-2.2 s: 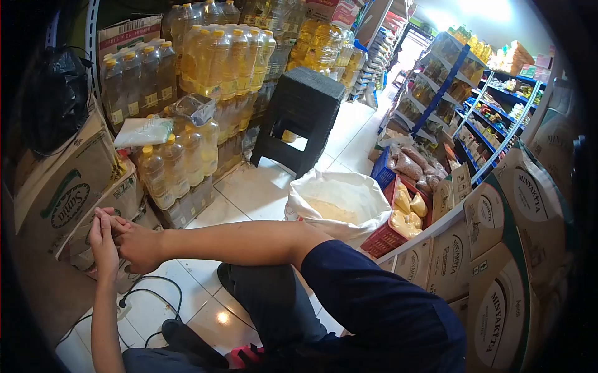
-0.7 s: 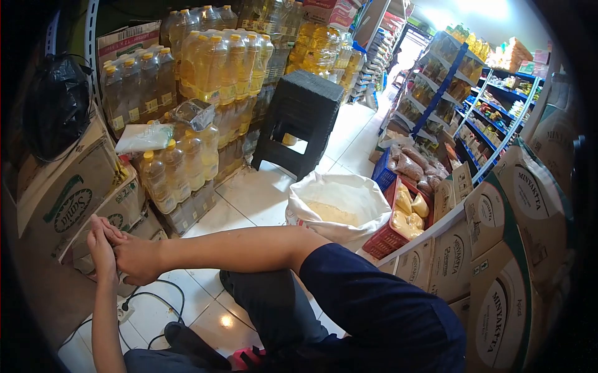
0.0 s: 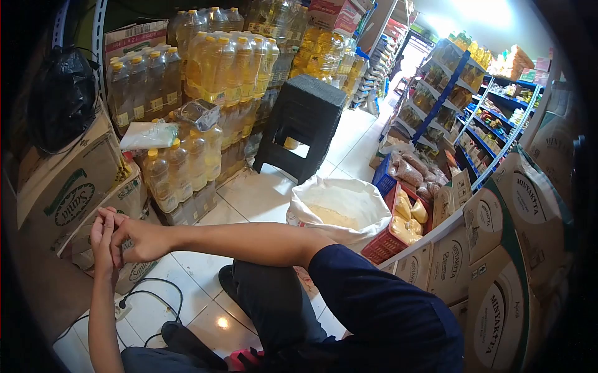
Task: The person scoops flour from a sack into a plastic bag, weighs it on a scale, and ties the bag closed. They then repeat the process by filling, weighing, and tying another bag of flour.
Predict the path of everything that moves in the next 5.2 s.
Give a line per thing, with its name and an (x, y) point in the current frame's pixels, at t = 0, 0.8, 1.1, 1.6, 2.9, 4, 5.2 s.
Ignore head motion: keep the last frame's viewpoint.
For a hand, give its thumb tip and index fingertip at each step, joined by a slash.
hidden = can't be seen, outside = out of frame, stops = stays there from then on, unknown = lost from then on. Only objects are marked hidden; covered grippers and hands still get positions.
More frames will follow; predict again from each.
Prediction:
left hand: (105, 213)/(113, 208) (104, 218)/(114, 206) (101, 221)/(107, 209) (109, 217)/(114, 207) (102, 214)/(109, 210) (136, 234)/(154, 231) (137, 238)/(152, 239)
right hand: (127, 263)/(122, 266) (122, 211)/(111, 233) (109, 237)/(105, 261) (118, 198)/(105, 231) (128, 200)/(121, 197) (147, 292)/(137, 287) (154, 295)/(123, 272)

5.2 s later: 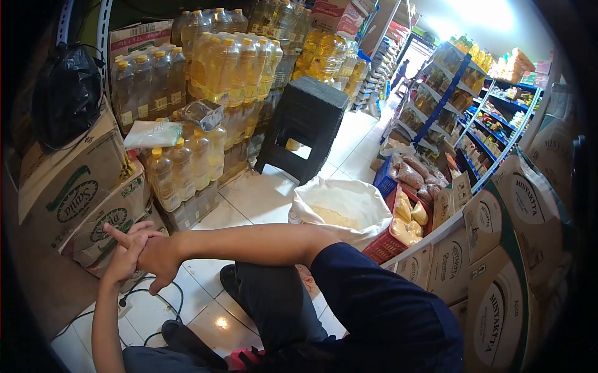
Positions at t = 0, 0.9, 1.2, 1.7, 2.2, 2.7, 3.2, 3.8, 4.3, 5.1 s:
left hand: (142, 235)/(156, 237) (144, 237)/(152, 236) (124, 216)/(124, 207) (140, 231)/(149, 231) (137, 219)/(134, 206) (153, 227)/(133, 199) (156, 226)/(130, 200) (149, 223)/(128, 197) (176, 234)/(144, 199) (190, 217)/(177, 202)
right hand: (157, 293)/(126, 269) (153, 291)/(125, 265) (137, 256)/(123, 224) (142, 277)/(111, 222) (123, 204)/(132, 170) (127, 196)/(125, 208) (119, 196)/(127, 213) (125, 190)/(131, 210) (118, 237)/(116, 205) (161, 236)/(156, 223)

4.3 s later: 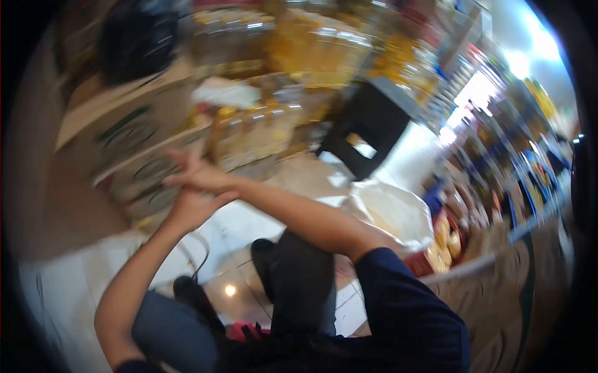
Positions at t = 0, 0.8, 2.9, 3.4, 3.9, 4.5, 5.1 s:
filled clear plastic bag: hidden (132, 338) hidden hidden hidden (144, 237) (208, 253)
left hand: (232, 196)/(207, 153) (248, 183)/(236, 165) unknown
right hand: (167, 183)/(173, 153) (214, 194)/(211, 180) unknown

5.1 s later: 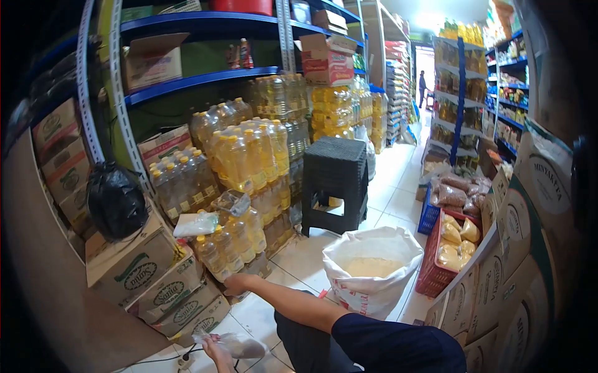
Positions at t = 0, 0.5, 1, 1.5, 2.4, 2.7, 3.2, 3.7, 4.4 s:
filled clear plastic bag: (239, 347) (242, 355) hidden hidden (246, 355) (253, 350) (259, 351) (256, 348) (262, 343)
left hand: (203, 336)/(210, 337) (224, 357)/(234, 359) unknown
right hand: (227, 294)/(233, 290) (245, 345)/(241, 334) unknown

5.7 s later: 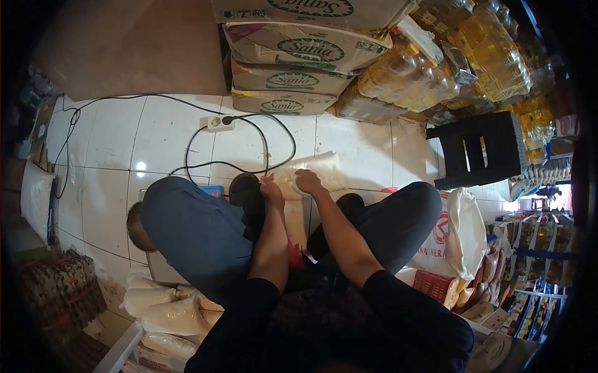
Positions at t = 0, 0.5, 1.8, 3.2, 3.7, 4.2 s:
filled clear plastic bag: (311, 174) (312, 174) (329, 178) (308, 173) (309, 175) (307, 182)
left hand: (262, 174)/(273, 176) (264, 175)/(274, 179) (340, 151)/(335, 153) (301, 175)/(298, 150) (297, 171)/(295, 152) (286, 170)/(283, 156)
right hand: (298, 181)/(294, 173) (279, 194)/(275, 185) (330, 190)/(332, 157) (316, 150)/(307, 143) (320, 161)/(315, 151) (323, 160)/(319, 146)

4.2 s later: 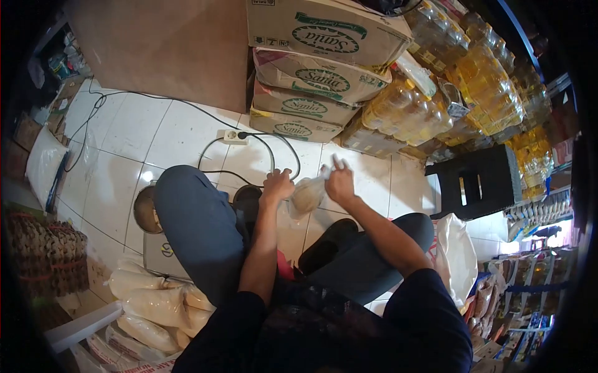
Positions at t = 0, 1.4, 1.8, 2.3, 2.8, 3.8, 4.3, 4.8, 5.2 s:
filled clear plastic bag: (306, 195) (310, 200) (308, 204) (301, 193) (300, 196) (312, 195) (315, 193) stops
left hand: (289, 183)/(288, 171) (314, 186)/(311, 178) (320, 189)/(322, 178) (323, 184)/(318, 190) (324, 190)/(320, 188) (321, 194)/(318, 183) (317, 193)/(316, 185) (320, 191)/(319, 183) (323, 190)/(323, 187)
right hand: (322, 176)/(320, 164) (319, 179)/(314, 167) (316, 171)/(311, 165) (320, 171)/(319, 160) (322, 171)/(327, 170) (327, 193)/(327, 190) (324, 190)/(327, 188) (333, 189)/(333, 187) (332, 193)/(332, 191)

